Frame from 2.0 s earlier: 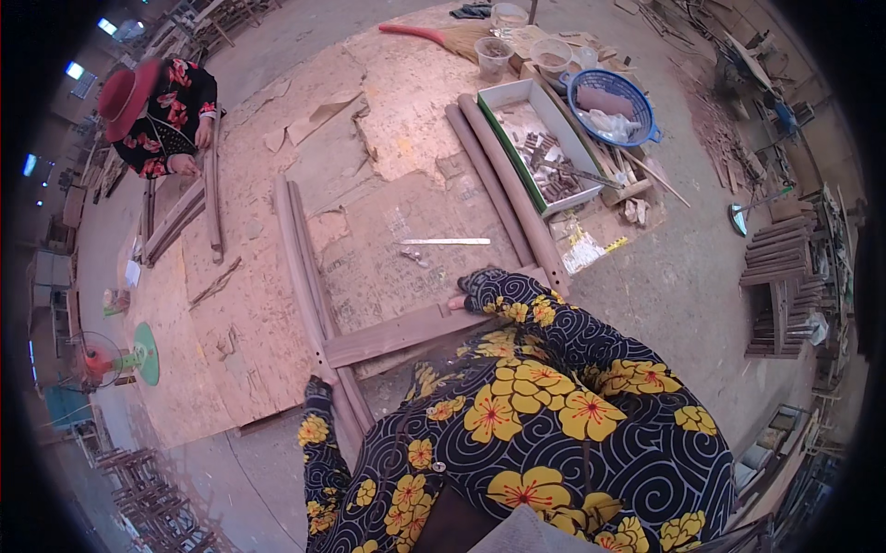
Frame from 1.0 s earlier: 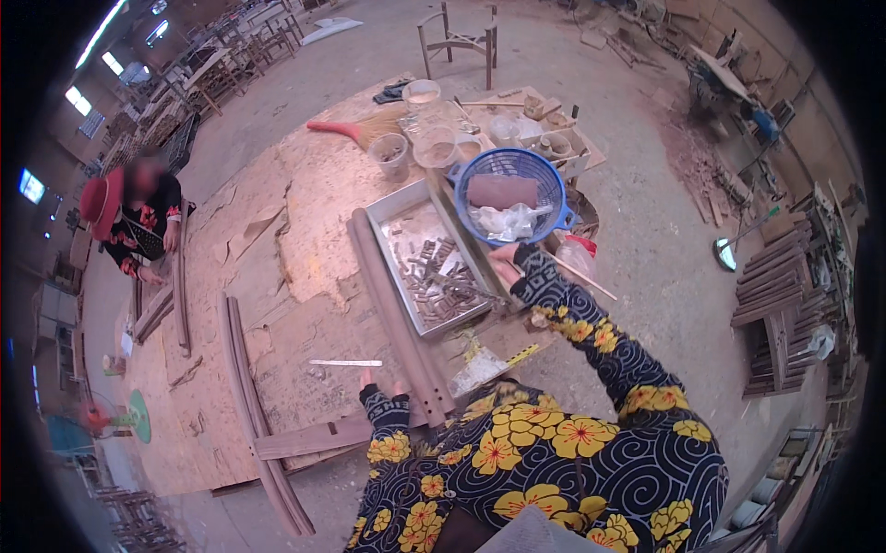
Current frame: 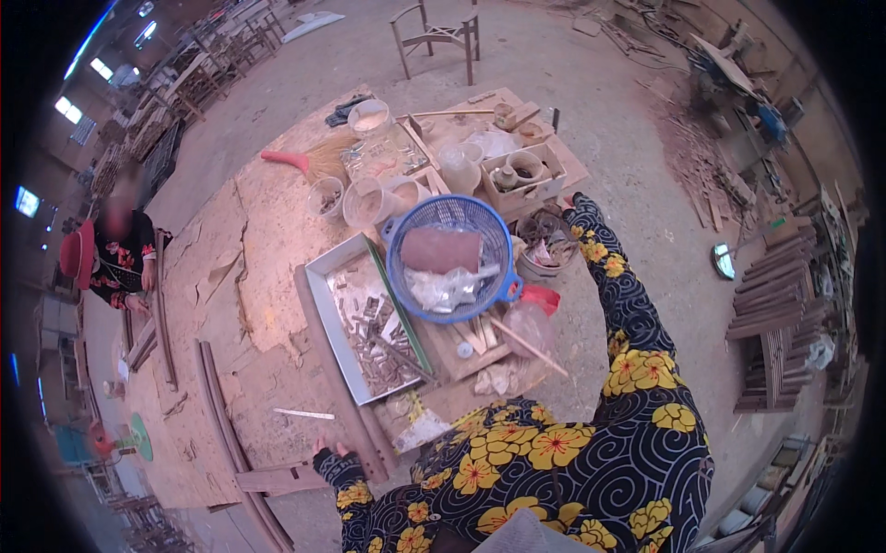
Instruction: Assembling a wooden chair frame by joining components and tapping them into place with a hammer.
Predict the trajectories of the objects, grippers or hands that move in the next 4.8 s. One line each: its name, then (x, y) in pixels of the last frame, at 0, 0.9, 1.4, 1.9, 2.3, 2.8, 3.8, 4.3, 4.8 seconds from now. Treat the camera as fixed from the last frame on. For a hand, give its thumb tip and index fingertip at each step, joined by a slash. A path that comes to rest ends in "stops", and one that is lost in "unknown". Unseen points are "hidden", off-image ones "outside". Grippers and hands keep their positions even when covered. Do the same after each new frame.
clear plastic cup of wooden plugs: (328, 198) (328, 198) (316, 210) (361, 292) (372, 289) (357, 285) stops
flat dark metal blade: hidden (583, 169) (638, 231) (566, 209) (571, 260) (550, 296) (405, 337) (360, 365) (351, 369)
left hand: (341, 446)/(322, 437) (313, 225)/(313, 218) (307, 228)/(297, 215) (349, 299)/(349, 282) (384, 298)/(373, 283) (386, 279)/(374, 261) (338, 347)/(342, 326) (350, 369)/(349, 351) (349, 367)/(347, 351)
right hand: (570, 210)/(573, 206) (597, 201)/(598, 196) (643, 237)/(645, 236) (581, 219)/(580, 213) (584, 271)/(582, 262) (567, 311)/(563, 305) (420, 349)/(412, 333) (377, 368)/(362, 357) (375, 374)/(356, 367)

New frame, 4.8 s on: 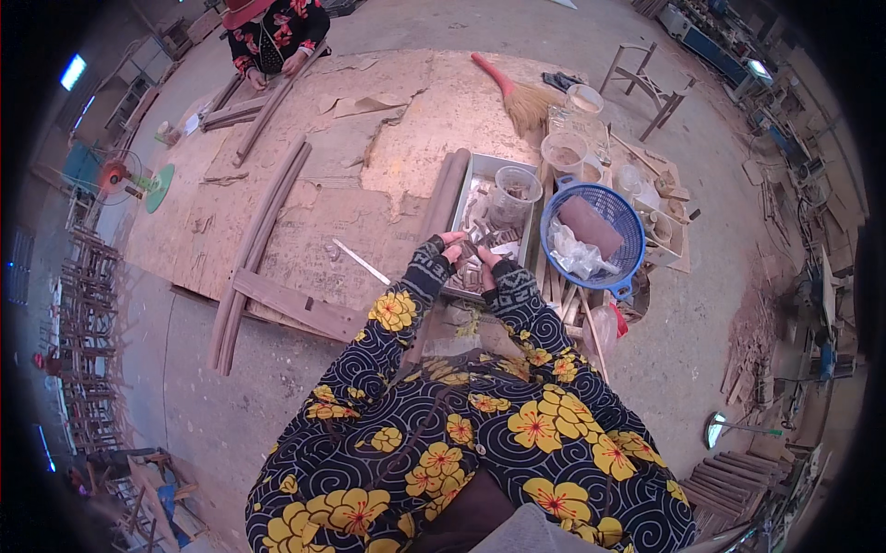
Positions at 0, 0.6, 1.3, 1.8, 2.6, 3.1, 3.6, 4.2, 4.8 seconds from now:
flat dark metal blade: (472, 247) (496, 246) (494, 255) (506, 245) (491, 250) (535, 277) (568, 306) stops
left hand: (457, 248)/(463, 237) (473, 246)/(479, 236) (458, 244)/(464, 229) (480, 241)/(489, 231) (471, 247)/(477, 238) (474, 242)/(475, 227) (504, 199)/(503, 194) (496, 199)/(496, 192) (495, 202)/(496, 193)
right hand: (487, 267)/(479, 249) (506, 264)/(502, 247) (504, 279)/(501, 261) (516, 263)/(515, 247) (503, 277)/(497, 261) (541, 291)/(541, 278) (572, 322)/(575, 309) (570, 310)/(574, 295) (572, 315)/(577, 301)

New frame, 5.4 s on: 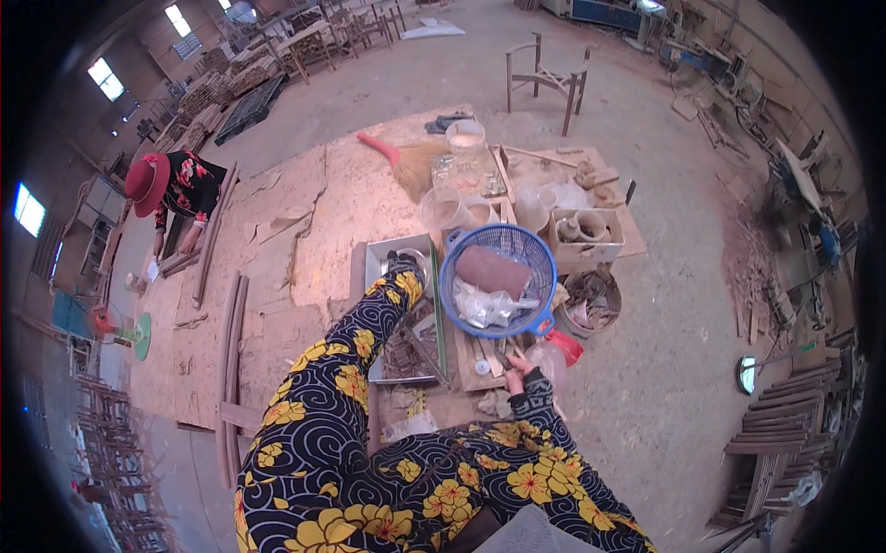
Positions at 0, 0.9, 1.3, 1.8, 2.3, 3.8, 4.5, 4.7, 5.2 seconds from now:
clear plastic cup of wooden plugs: (414, 268) (394, 281) (403, 271) (412, 265) (398, 274) stops
flat dark metal blade: (504, 358) (489, 356) (481, 363) (466, 366) (457, 372) (414, 351) (605, 254) (592, 242) (594, 242)
left hand: (416, 279)/(415, 269) (399, 281)/(395, 269) (419, 270)/(408, 257) (420, 260)/(418, 254) (393, 246)/(392, 236) (373, 333)/(362, 305) (365, 351)/(370, 349) (361, 361)/(366, 358) (363, 386)/(357, 373)
right hand: (508, 374)/(510, 358) (496, 371)/(496, 356) (495, 376)/(494, 361) (477, 380)/(476, 365) (469, 381)/(465, 367) (440, 363)/(430, 350) (612, 261)/(612, 256) (593, 236)/(593, 231) (598, 224)/(599, 220)

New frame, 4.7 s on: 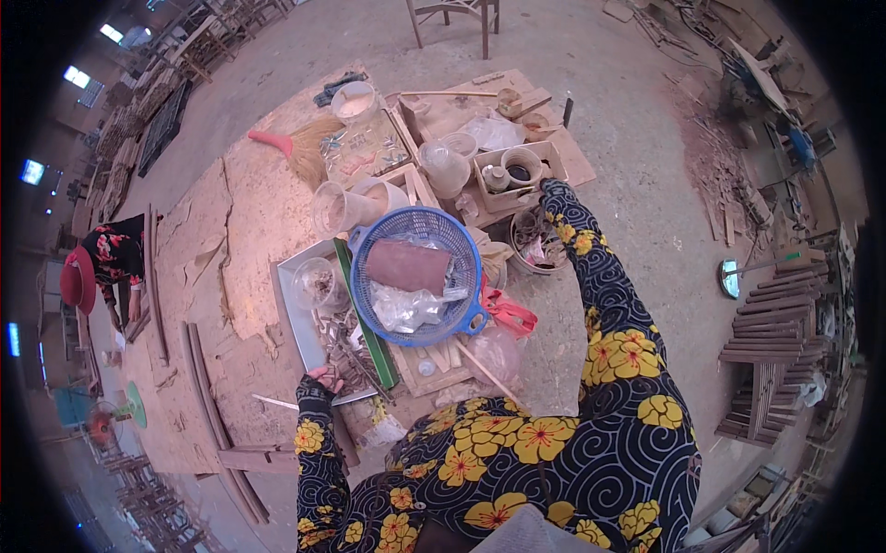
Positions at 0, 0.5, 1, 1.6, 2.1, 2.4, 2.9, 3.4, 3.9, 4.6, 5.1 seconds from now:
wooden chair frame: (281, 462) (281, 462) (281, 462) (281, 462) (281, 462) (281, 462) (281, 462) (281, 462) (273, 450) (273, 441) (272, 437)
left hand: (320, 375)/(324, 370) (330, 399)/(321, 387) (333, 390)/(325, 378) (335, 391)/(327, 378) (335, 388)/(333, 377) (345, 378)/(340, 366) (328, 388)/(322, 372) (302, 458)/(285, 435) (295, 452)/(284, 428) (290, 451)/(279, 424) (291, 448)/(279, 420)
right hand: (531, 184)/(531, 178) (537, 165)/(537, 160) (561, 169)/(562, 164) (558, 166)/(559, 160) (551, 165)/(552, 159) (564, 167)/(565, 160) (522, 280)/(520, 267) (367, 455)/(365, 431) (345, 447)/(358, 404) (362, 424)/(373, 407) (373, 396)/(383, 385)

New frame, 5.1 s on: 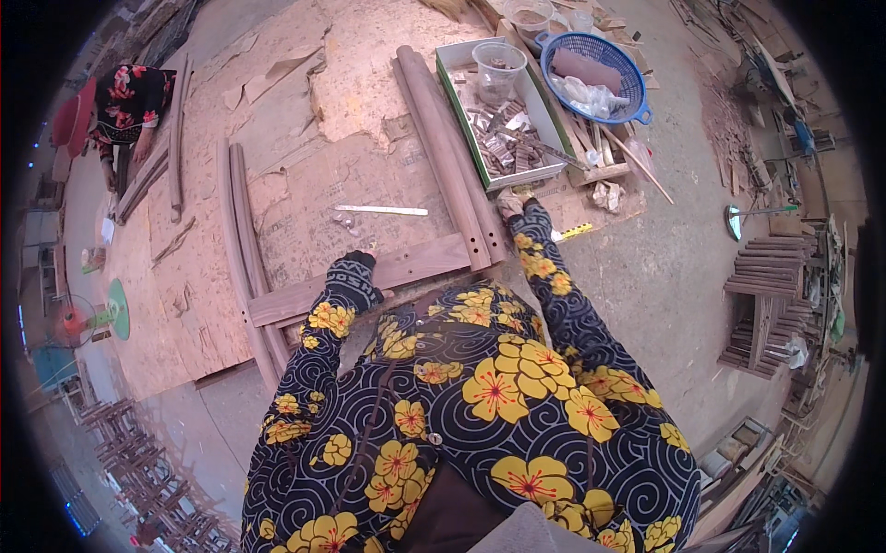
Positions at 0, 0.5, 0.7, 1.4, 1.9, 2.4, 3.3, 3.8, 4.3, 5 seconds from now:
small crumpled beige rag: (509, 205) (508, 239) (502, 238) (497, 232) (496, 228) (505, 237) (518, 226) (514, 226) (504, 230) (517, 233)
right hand: (508, 216)/(518, 204) (507, 245)/(505, 228) (499, 244)/(497, 229) (487, 235)/(495, 232) (485, 234)/(501, 222) (493, 242)/(506, 233) (507, 231)/(514, 224) (504, 228)/(513, 221) (505, 220)/(508, 217) (505, 238)/(516, 229)

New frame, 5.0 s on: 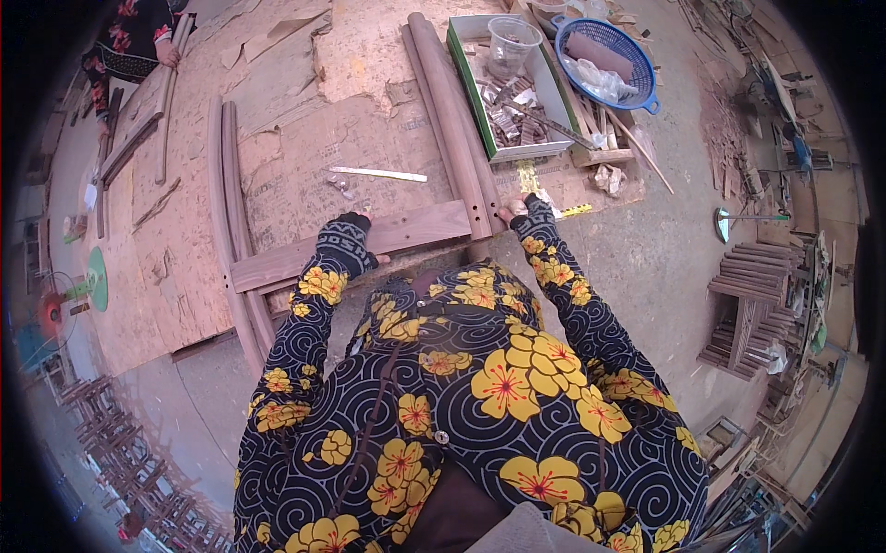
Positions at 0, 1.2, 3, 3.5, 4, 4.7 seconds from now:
small crumpled beige rag: (514, 207) (525, 207) (514, 203) (518, 167) (308, 207) (243, 235)
wooden chair frame: (354, 241) (353, 240) (354, 241) (366, 236) (315, 245) (295, 255)
left hand: (383, 260)/(367, 216) (384, 259)/(366, 215) (386, 258)/(369, 215) (402, 257)/(392, 207) (275, 302)/(244, 299) (267, 316)/(245, 318)
right hand: (501, 213)/(512, 205) (526, 193)/(523, 197) (506, 210)/(511, 206) (508, 151)/(488, 154) (294, 211)/(286, 200) (239, 242)/(244, 230)

